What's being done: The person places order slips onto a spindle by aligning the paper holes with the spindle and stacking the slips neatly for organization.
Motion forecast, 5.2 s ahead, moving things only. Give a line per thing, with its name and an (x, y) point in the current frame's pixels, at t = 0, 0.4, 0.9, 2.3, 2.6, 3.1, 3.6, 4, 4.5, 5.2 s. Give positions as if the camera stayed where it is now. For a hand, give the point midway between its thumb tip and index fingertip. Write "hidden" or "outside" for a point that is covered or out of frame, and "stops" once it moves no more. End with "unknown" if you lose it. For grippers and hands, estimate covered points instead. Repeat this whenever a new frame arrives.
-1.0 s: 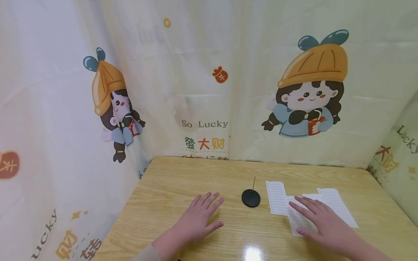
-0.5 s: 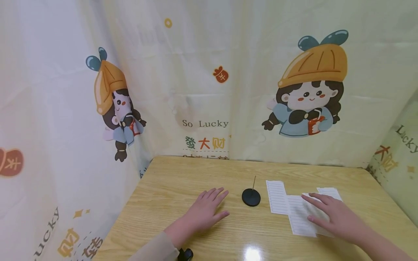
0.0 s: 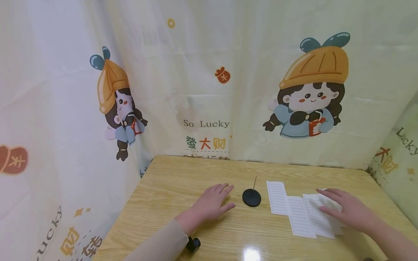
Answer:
left hand: (234, 197) (238, 194) (242, 194) (248, 197) stops
right hand: (321, 202) (331, 202) (326, 205) (324, 207) (323, 206) (323, 208) (327, 209) (326, 208) (326, 204) (323, 197)

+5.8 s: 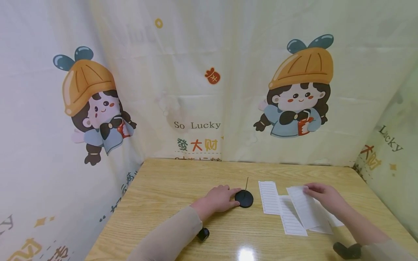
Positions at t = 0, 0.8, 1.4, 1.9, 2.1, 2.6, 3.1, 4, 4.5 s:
white lined order slip: (306, 207) (290, 200) (276, 195) (270, 194) (268, 194) (265, 193) (262, 192) stops
left hand: (241, 200) (241, 200) (241, 200) (240, 200) (238, 198) (241, 181) (250, 178) stops
right hand: (306, 191) (291, 186) (278, 179) (271, 179) (270, 178) (266, 177) (263, 176) stops

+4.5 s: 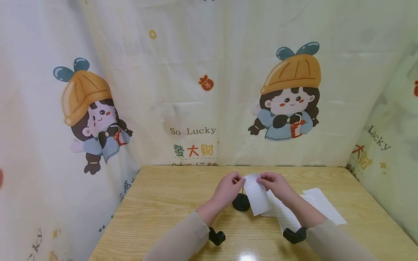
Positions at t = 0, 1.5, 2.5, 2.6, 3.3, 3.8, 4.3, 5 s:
white lined order slip: (256, 194) (256, 195) (258, 202) (259, 203) (258, 209) (258, 212) stops
left hand: (245, 182) (244, 183) (242, 191) (242, 192) (242, 199) (241, 202) stops
right hand: (258, 180) (260, 184) (259, 191) (259, 192) (259, 200) (258, 203) (259, 203) (271, 202)

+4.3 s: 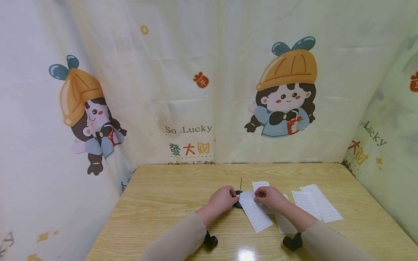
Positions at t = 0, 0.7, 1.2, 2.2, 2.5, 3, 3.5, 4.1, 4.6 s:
right hand: (256, 201) (268, 199) (293, 198) (281, 193) (271, 189) (267, 186) (267, 188) (268, 188) (271, 185)

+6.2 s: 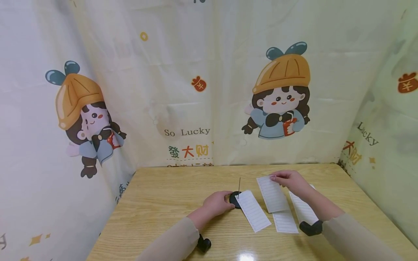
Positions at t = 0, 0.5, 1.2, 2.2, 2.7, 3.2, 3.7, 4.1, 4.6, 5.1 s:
white lined order slip: (272, 194) (269, 195) (259, 195) (254, 192) stops
left hand: (234, 202) (234, 202) (235, 191) (242, 178) (243, 177) (243, 177) (243, 178) stops
right hand: (271, 179) (267, 179) (257, 177) (251, 175) (251, 174) (253, 176) (256, 179) (256, 179) (256, 183) (256, 186)

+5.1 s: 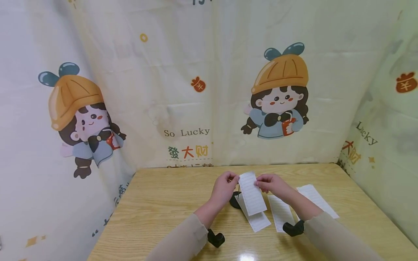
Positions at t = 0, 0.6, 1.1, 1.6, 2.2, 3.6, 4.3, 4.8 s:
white lined order slip: (252, 194) (255, 200) (255, 204) (255, 209) stops
left hand: (240, 179) (240, 187) (238, 192) (237, 197) (237, 201) stops
right hand: (256, 185) (257, 191) (257, 197) (256, 202) (257, 205) (271, 199) (285, 200) (285, 202)

